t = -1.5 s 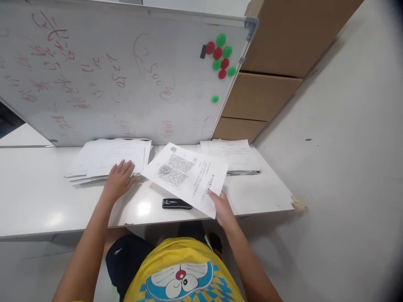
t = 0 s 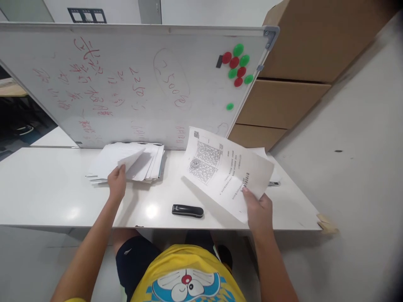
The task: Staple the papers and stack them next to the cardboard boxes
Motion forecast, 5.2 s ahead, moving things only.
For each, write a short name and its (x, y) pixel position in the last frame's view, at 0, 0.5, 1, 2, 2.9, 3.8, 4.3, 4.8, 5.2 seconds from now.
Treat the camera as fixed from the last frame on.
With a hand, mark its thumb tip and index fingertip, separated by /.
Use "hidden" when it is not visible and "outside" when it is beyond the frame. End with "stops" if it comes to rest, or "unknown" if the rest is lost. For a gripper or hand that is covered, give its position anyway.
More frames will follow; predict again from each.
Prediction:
sheet with QR codes: (227, 172) (168, 139) (127, 156) stops
small printed sheet: (132, 159) (61, 159) (117, 187) (227, 198) (226, 198) (223, 196) (222, 199) (222, 197) (231, 188)
small printed sheet: hidden hidden hidden hidden hidden hidden (151, 159) (146, 162) (206, 194)
left hand: (123, 166)/(126, 169) (39, 185)/(47, 172) (154, 226)/(155, 208) (114, 164)/(114, 165) (150, 173)/(150, 173) (149, 169)/(148, 172) (144, 175)/(145, 165) (137, 164)/(141, 160) (230, 223)/(240, 208)
right hand: (243, 187)/(241, 183) (190, 156)/(189, 151) (161, 161)/(163, 156) (239, 206)/(240, 202) (239, 206)/(239, 201) (238, 205)/(237, 201) (236, 205)/(234, 201) (237, 204)/(237, 200) (240, 205)/(227, 201)

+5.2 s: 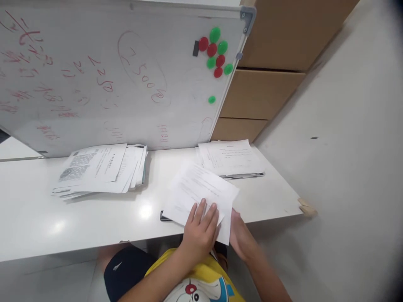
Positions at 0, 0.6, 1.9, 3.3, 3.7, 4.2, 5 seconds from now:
black stapler: (164, 216) (164, 216) (186, 211) (177, 213) stops
sheet with QR codes: (92, 168) (92, 168) (92, 168) (92, 168) (92, 168) (92, 168) (165, 199)
small printed sheet: (217, 191) (223, 174) (226, 220) (241, 171) (226, 157) (230, 158) (230, 158)
small printed sheet: (192, 199) (222, 173) (226, 220) (241, 171) (226, 157) (230, 158) (230, 158)
left hand: (219, 226)/(228, 211) (191, 183)/(183, 164) (184, 214)/(189, 202) (149, 216)/(157, 207) (123, 230)/(131, 221) (113, 183)/(104, 173) (165, 232)/(174, 225)
right hand: (227, 207)/(215, 202) (236, 192)/(237, 181) (242, 223)/(239, 219) (256, 177)/(256, 173) (244, 154)/(249, 145) (212, 190)/(214, 176) (189, 215)/(187, 204)

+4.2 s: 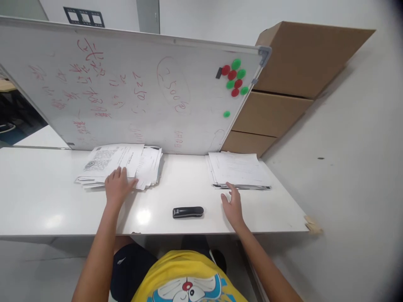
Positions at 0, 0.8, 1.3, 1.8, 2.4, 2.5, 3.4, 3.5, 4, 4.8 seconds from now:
sheet with QR codes: (112, 162) (181, 196) (221, 203) (211, 199) (211, 196) (210, 195) (211, 195) (210, 194) (207, 198) (220, 208)
sheet with black edge marks: hidden hidden (119, 164) (117, 163) (121, 159) (124, 157) (138, 142) (124, 133) (153, 118) (220, 173)
left hand: (133, 178)/(126, 168) (179, 226)/(187, 221) (126, 184)/(134, 174) (133, 176)/(146, 172) (144, 170)/(147, 171) (148, 168)/(146, 171) (121, 105)/(121, 114) (109, 95)/(106, 103) (158, 123)/(154, 126) (189, 173)/(178, 158)
right hand: (223, 194)/(225, 183) (203, 212)/(200, 203) (240, 212)/(243, 204) (230, 209)/(232, 201) (230, 207)/(232, 198) (231, 207)/(233, 198) (232, 208)/(235, 198) (232, 207)/(234, 198) (231, 206)/(231, 198) (240, 189)/(236, 186)

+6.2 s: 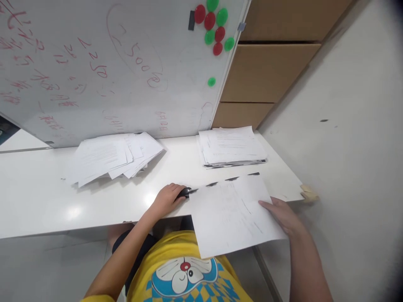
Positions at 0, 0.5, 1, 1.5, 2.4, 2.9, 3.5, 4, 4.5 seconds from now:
sheet with black edge marks: (234, 215) (232, 213) (235, 210) (237, 147) (232, 146) stops
bunch of small text pages: (101, 159) (101, 159) (101, 159) (101, 159) (96, 161) (101, 181) (179, 191) (204, 199) (212, 182)
left hand: (184, 197)/(187, 189) (184, 196)/(194, 187) (183, 196)/(195, 190) (182, 191)/(187, 186) (113, 172)/(118, 171) (127, 193)/(130, 196) (206, 220)/(201, 214) (172, 170)/(174, 172) (182, 179)/(187, 182)
right hand: (258, 202)/(256, 200) (258, 206)/(257, 205) (260, 198)/(260, 196) (257, 142)/(257, 143) (225, 178)/(225, 172) (204, 196)/(199, 193) (206, 185)/(202, 182) (223, 183)/(221, 182) (237, 180)/(231, 180)

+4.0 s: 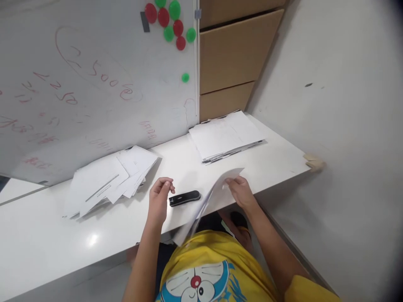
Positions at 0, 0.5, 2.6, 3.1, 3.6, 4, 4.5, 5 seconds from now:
bunch of small text pages: (209, 201) (212, 183) hidden (209, 232) (218, 195) (216, 194) (228, 202) (231, 203)
left hand: (169, 181)/(172, 182) (181, 187)/(188, 188) unknown
right hand: (225, 178)/(223, 178) (238, 172)/(233, 173) (152, 184)/(146, 178) (230, 204)/(215, 184) (232, 189)/(228, 183) (237, 188)/(233, 180) (253, 195)/(247, 191) (253, 197)/(248, 193)

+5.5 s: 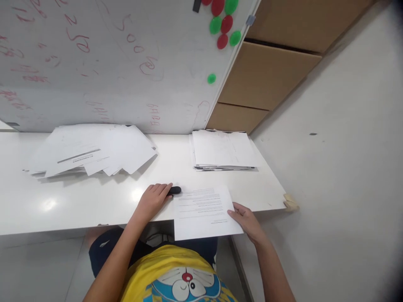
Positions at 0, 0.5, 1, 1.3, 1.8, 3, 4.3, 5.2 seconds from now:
black stapler: (173, 190) (177, 189) (174, 194) (158, 209) (133, 220) stops
bunch of small text pages: (205, 213) (203, 211) (205, 213) (221, 173) (220, 149) stops
sheet with a dark stripe: (77, 150) (77, 150) (77, 150) (77, 150) (77, 150) (82, 165) (182, 177) (178, 169)
small text sheet: hidden hidden hidden hidden hidden (156, 152) hidden (174, 185)
left hand: (171, 195)/(173, 184) (168, 194)/(178, 186) (160, 198)/(176, 189) (141, 211)/(162, 199) (102, 196)/(97, 183) (59, 189)/(65, 179) (166, 190)/(178, 186) (154, 162)/(141, 141)
right hand: (228, 209)/(222, 203) (225, 206)/(220, 200) (225, 197)/(219, 200) (243, 157)/(238, 158) (221, 162)/(221, 153) (176, 160)/(172, 160) unknown

